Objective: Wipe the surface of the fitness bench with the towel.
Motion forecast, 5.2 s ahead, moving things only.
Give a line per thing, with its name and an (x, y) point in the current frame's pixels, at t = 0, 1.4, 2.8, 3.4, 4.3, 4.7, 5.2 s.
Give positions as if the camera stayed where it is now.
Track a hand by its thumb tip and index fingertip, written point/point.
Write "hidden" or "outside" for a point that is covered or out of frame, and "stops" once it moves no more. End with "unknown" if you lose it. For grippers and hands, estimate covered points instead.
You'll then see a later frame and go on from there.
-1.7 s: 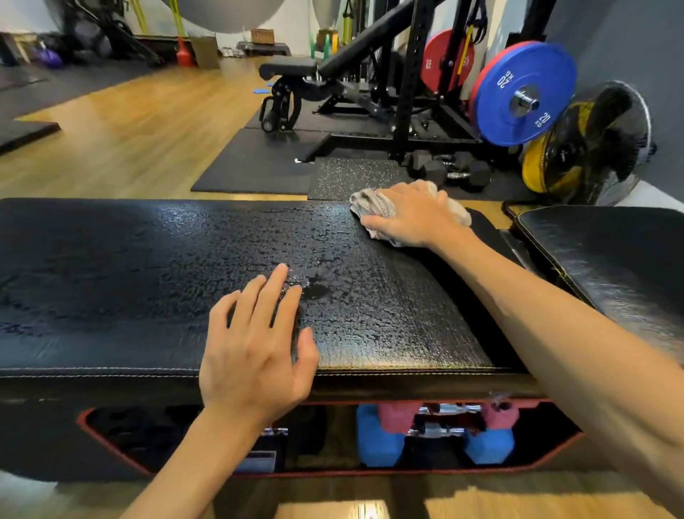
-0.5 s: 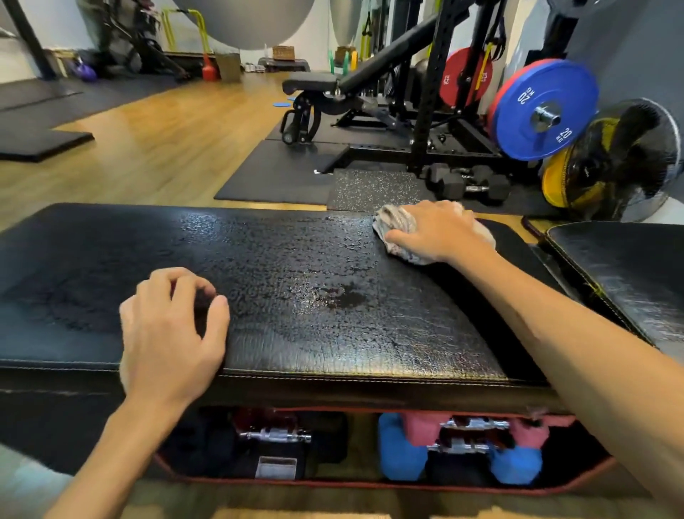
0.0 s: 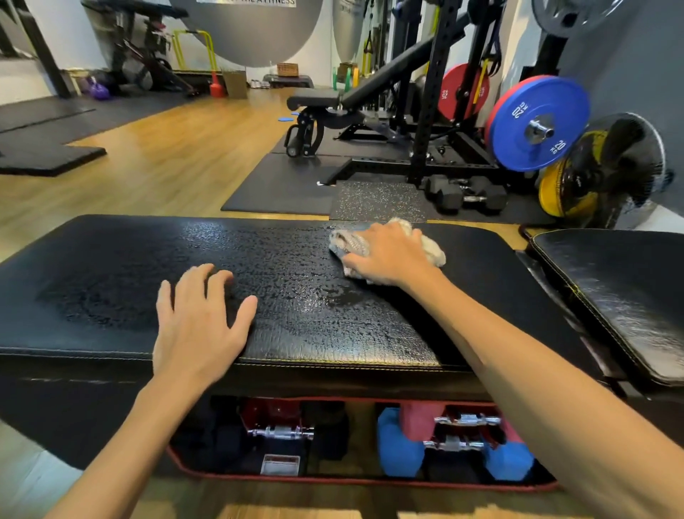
beige diamond-patterned towel: (385, 249) (352, 257) (381, 292) (364, 239) (283, 325) (290, 344) (314, 174)
left hand: (250, 299)/(224, 282) (231, 288)/(218, 276) (226, 287)/(217, 279) (197, 280)/(200, 283) (192, 281)/(193, 286) (180, 284)/(196, 296) (145, 281)/(151, 275)
right hand: (340, 250)/(368, 257) (315, 263)/(328, 260) (325, 292)/(334, 257) (316, 246)/(342, 210) (226, 399)/(230, 306) (303, 461)/(239, 324) (299, 188)/(312, 144)

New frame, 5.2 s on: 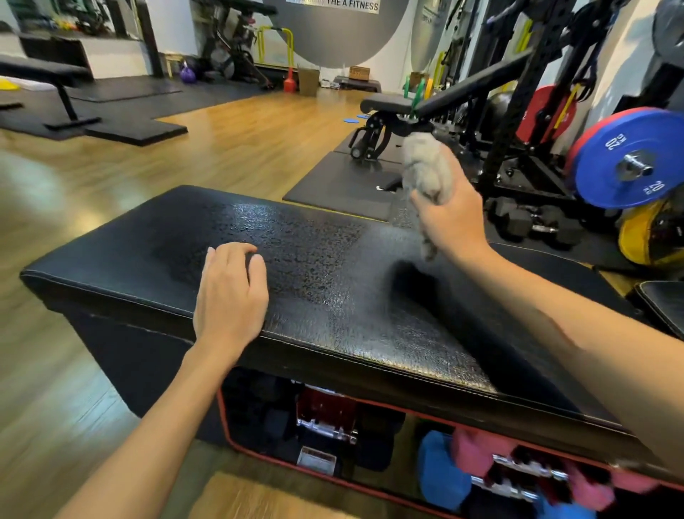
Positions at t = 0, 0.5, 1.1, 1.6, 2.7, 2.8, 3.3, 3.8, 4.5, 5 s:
beige diamond-patterned towel: (426, 180) (341, 248) (411, 211) (335, 229) (329, 265) (326, 258) (332, 222) (279, 287) (286, 291) (329, 163)
left hand: (252, 257)/(255, 252) (250, 255)/(249, 241) (231, 259)/(230, 257) (223, 253)/(228, 241) (220, 251)/(223, 247) (225, 253)/(228, 253) (222, 253)/(223, 243) (221, 257)/(226, 253) (238, 250)/(238, 257) (203, 189)/(207, 179)
right hand: (411, 191)/(429, 149) (324, 269)/(318, 275) (421, 174)/(404, 195) (301, 239)/(295, 239) (295, 256)/(308, 214) (292, 297)/(301, 242) (293, 231)/(303, 220) (241, 325)/(226, 283) (302, 246)/(277, 235) (412, 197)/(371, 173)

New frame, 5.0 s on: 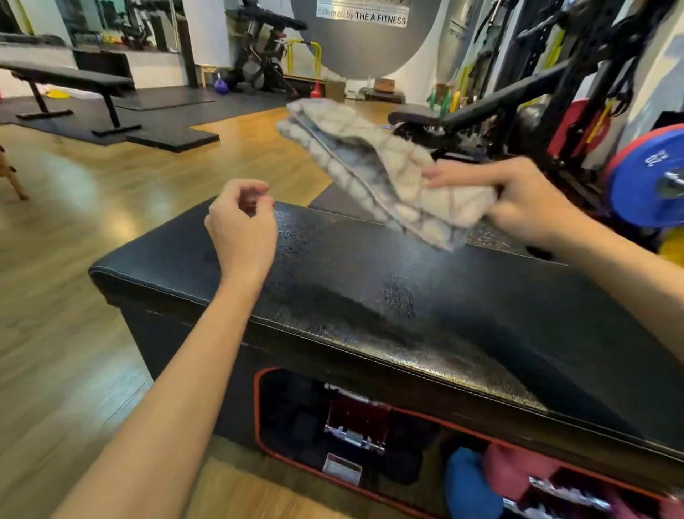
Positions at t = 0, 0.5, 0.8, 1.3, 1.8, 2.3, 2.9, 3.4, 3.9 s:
beige diamond-patterned towel: (385, 174) (450, 294) (452, 293) (395, 269) (364, 243) (299, 232) (266, 258) (293, 303) (249, 308)
left hand: (265, 196)/(269, 186) (314, 217)/(330, 214) (283, 231)/(295, 237) (218, 254)/(227, 254) (201, 252)/(209, 241) (194, 254)/(210, 243) (186, 250)/(173, 227) (208, 243)/(196, 253) (226, 273)/(222, 281)
right hand: (466, 210)/(427, 185) (423, 286)/(411, 255) (402, 265)/(403, 247) (344, 231)/(373, 216) (303, 215)/(322, 205) (236, 210)/(245, 195) (194, 255)/(186, 240) (220, 327)/(212, 270) (335, 316)/(301, 310)

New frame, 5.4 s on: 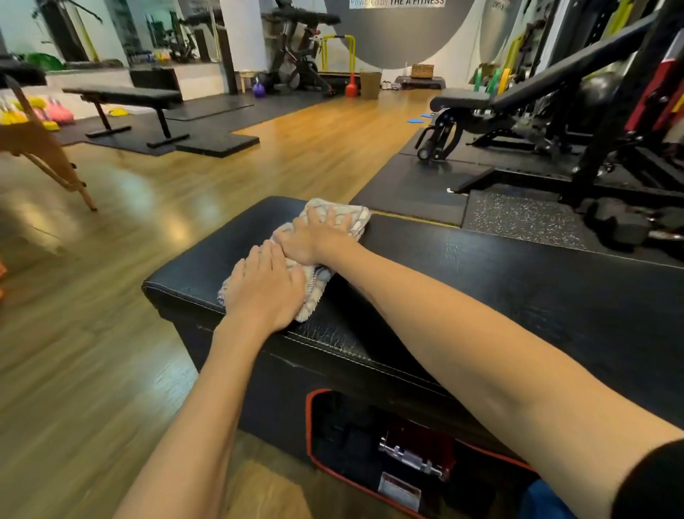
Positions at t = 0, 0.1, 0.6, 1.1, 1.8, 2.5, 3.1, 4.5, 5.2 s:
beige diamond-patterned towel: (299, 257) (302, 259) (340, 272) (432, 295) (601, 330) outside (681, 400) (607, 338) (567, 355)
left hand: (289, 264)/(275, 252) (294, 267)/(284, 255) (345, 279)/(324, 257) (468, 310)/(415, 270) outside/(593, 302) outside (574, 397)/(612, 363) (646, 454)/(580, 434) (551, 307)/(502, 270)
right hand: (281, 233)/(299, 217) (285, 234)/(303, 220) (318, 244)/(330, 229) (392, 262)/(389, 257) (560, 285)/(555, 256) outside outside outside (574, 302)/(564, 270)

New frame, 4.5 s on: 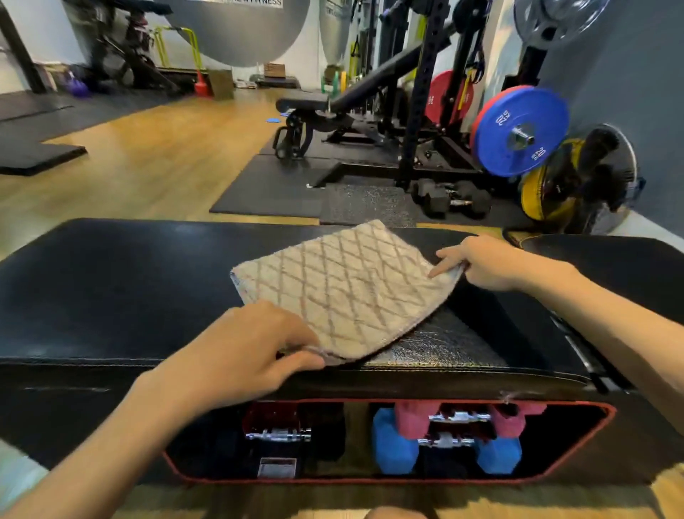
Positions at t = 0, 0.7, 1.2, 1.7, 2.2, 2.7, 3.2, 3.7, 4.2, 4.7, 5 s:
beige diamond-patterned towel: (344, 289) (345, 308) (240, 319) (140, 319) (136, 289) (137, 272) (146, 281) (173, 328) (150, 295) (155, 256) (166, 276)
left hand: (329, 360)/(312, 362) (321, 275)/(294, 253) (201, 295)/(156, 274) (70, 296)/(33, 283) (100, 253)/(75, 238) (111, 232)/(103, 224) (109, 244)/(105, 238) (117, 301)/(100, 285) (110, 264)/(90, 248) (124, 234)/(123, 218) (140, 252)/(134, 232)
right hand: (481, 265)/(433, 277) (340, 267)/(341, 244) (220, 281)/(225, 254) (102, 284)/(117, 258) (124, 247)/(143, 228) (131, 233)/(152, 216) (135, 246)/(157, 225) (151, 304)/(170, 267) (128, 261)/(151, 236) (152, 229)/(166, 221) (158, 246)/(172, 228)

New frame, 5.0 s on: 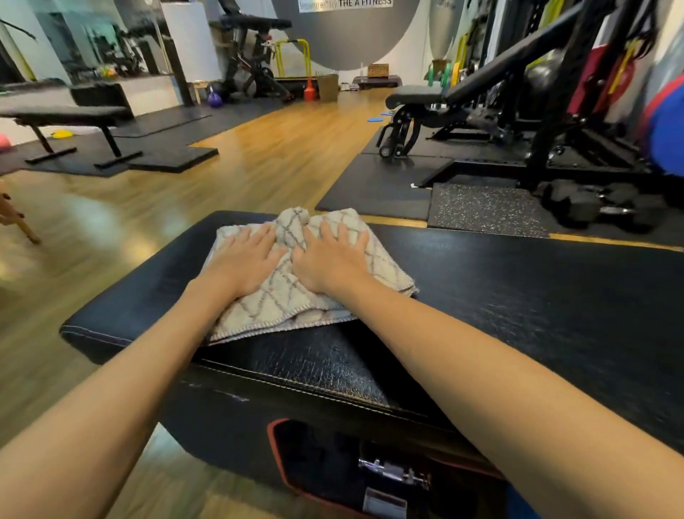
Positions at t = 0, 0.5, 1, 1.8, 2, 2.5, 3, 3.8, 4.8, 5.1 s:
beige diamond-patterned towel: (299, 275) (383, 365) (388, 274) (415, 312) (439, 357) (478, 354) (467, 278) (610, 406) (661, 399) outside
left hand: (278, 248)/(272, 226) (364, 330)/(346, 276) (376, 242)/(360, 218) (398, 271)/(380, 240) (421, 301)/(403, 261) (468, 295)/(445, 256) (460, 241)/(441, 219) (619, 342)/(571, 275) (665, 333)/(624, 279) outside/(683, 297)
right hand: (299, 244)/(310, 224) (380, 322)/(377, 281) (390, 240)/(392, 228) (418, 270)/(417, 244) (446, 312)/(441, 273) (482, 299)/(473, 261) (480, 243)/(474, 227) (619, 338)/(591, 288) outside/(672, 293) outside

